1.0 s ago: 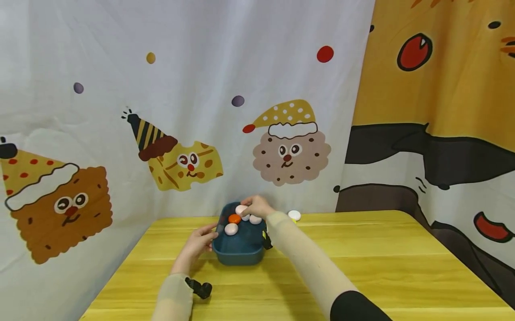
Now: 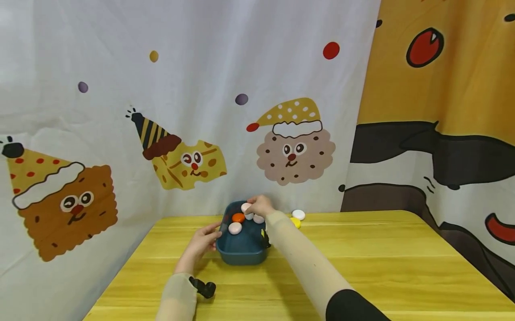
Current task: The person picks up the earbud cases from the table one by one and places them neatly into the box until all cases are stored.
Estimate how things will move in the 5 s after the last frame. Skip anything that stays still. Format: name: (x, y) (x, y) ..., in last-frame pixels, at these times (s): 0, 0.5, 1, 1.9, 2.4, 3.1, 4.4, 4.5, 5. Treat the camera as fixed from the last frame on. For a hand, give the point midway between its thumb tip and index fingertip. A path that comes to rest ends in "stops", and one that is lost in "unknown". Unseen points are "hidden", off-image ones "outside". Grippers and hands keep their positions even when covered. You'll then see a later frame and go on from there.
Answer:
pink earbud case: (246, 208) (246, 210) (249, 224) stops
right hand: (247, 209) (246, 210) (250, 210) (280, 203) (295, 218) (297, 224) (293, 226) stops

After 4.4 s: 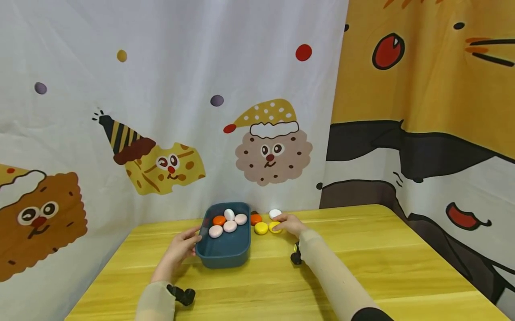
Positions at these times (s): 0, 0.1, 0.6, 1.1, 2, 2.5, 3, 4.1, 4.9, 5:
yellow earbud case: (274, 226) (275, 227) (275, 228) (276, 228) (278, 217) (277, 211) (277, 204) (266, 204) (255, 205) (254, 206)
right hand: (273, 226) (274, 227) (274, 229) (275, 228) (278, 219) (277, 211) (276, 204) (265, 205) (255, 206) (253, 206)

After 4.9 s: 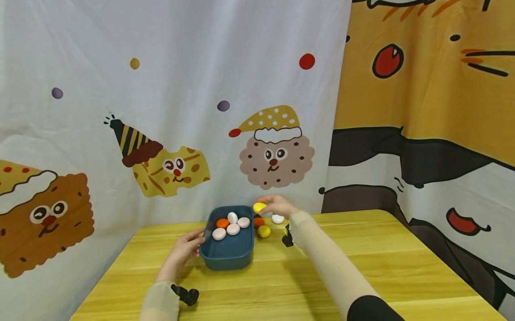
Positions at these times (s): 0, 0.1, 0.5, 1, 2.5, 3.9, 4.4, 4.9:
yellow earbud case: (259, 207) (258, 208) (255, 210) (251, 212) (246, 228) (243, 234) stops
right hand: (259, 208) (257, 208) (254, 211) (249, 213) (245, 216) (283, 215) stops

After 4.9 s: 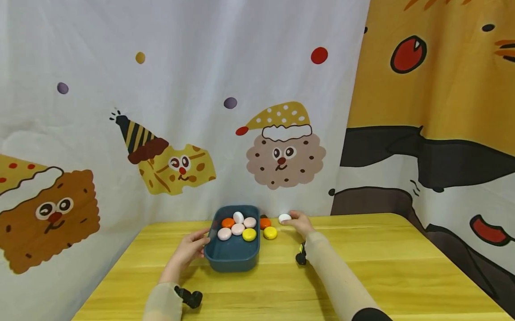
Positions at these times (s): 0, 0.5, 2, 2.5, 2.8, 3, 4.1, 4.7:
white earbud case: (284, 218) (282, 220) (280, 225) (281, 229) (283, 229) (286, 228) (290, 216) (293, 212)
right hand: (287, 218) (285, 219) (278, 225) (279, 229) (283, 230) (286, 229) (289, 217) (292, 213)

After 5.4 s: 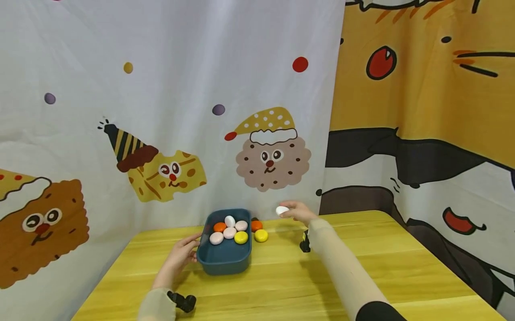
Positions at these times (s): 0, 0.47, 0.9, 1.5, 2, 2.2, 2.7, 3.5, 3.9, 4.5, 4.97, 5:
white earbud case: (282, 210) (280, 209) (279, 208) (271, 209) (257, 212) (252, 213) (237, 217) (228, 224) (225, 245) stops
right hand: (281, 210) (279, 209) (278, 208) (269, 209) (255, 212) (250, 213) (235, 217) (225, 224) (232, 215) (255, 218) (261, 229) (260, 230)

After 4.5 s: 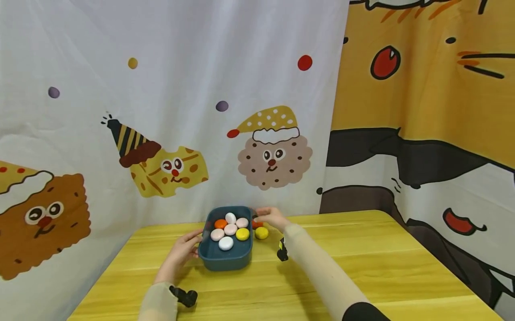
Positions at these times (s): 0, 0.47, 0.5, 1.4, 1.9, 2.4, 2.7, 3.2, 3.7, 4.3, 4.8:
yellow earbud case: (262, 233) (262, 232) (262, 233) (262, 232) (264, 230) (271, 226) (274, 223) (276, 223) (279, 222) (277, 218) (271, 219)
right hand: (256, 216) (262, 227) (262, 228) (260, 234) (263, 231) (270, 227) (274, 224) (275, 224) (279, 223) (276, 219) (270, 219)

